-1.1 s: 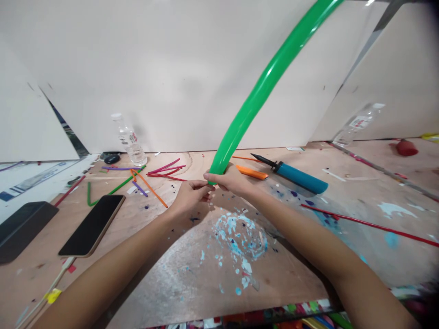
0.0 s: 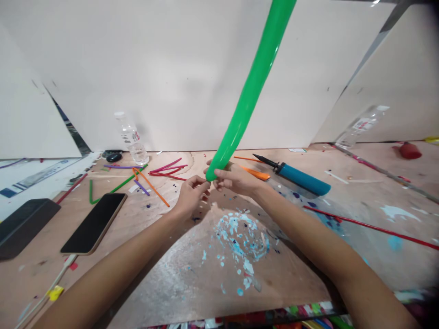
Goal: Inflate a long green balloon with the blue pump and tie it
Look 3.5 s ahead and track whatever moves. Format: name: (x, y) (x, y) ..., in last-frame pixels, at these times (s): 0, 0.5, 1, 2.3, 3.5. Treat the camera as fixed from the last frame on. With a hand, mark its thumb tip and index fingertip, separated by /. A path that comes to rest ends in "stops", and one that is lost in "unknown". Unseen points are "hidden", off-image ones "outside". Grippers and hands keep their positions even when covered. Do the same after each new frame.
long green balloon: (252, 89) (214, 82) (211, 83) (192, 93) (249, 93)
left hand: (212, 183)/(208, 187) (211, 187)/(209, 190) (208, 188)/(207, 189) (210, 185)/(207, 190) (207, 191)/(206, 191)
right hand: (214, 174)/(209, 167) (199, 180)/(204, 177) (201, 179)/(203, 175) (208, 177)/(207, 176) (202, 182)/(207, 174)

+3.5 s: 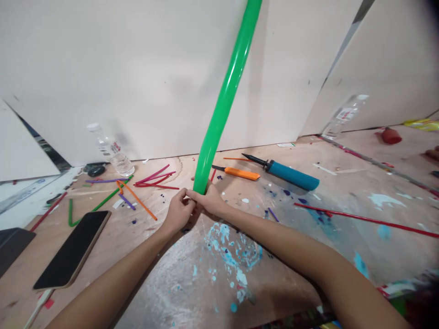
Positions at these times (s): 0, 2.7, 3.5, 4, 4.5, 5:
long green balloon: (226, 95) (262, 170) (236, 153) (223, 174) (182, 173) (185, 186)
left hand: (195, 200)/(193, 200) (110, 170)/(105, 168) (132, 172)/(129, 174) (192, 191)/(189, 181) (188, 186)/(189, 180) (193, 187)/(190, 195)
right hand: (187, 193)/(193, 182) (228, 177)/(213, 172) (238, 153)/(241, 152) (217, 167)/(215, 166) (269, 144)/(272, 143) unknown

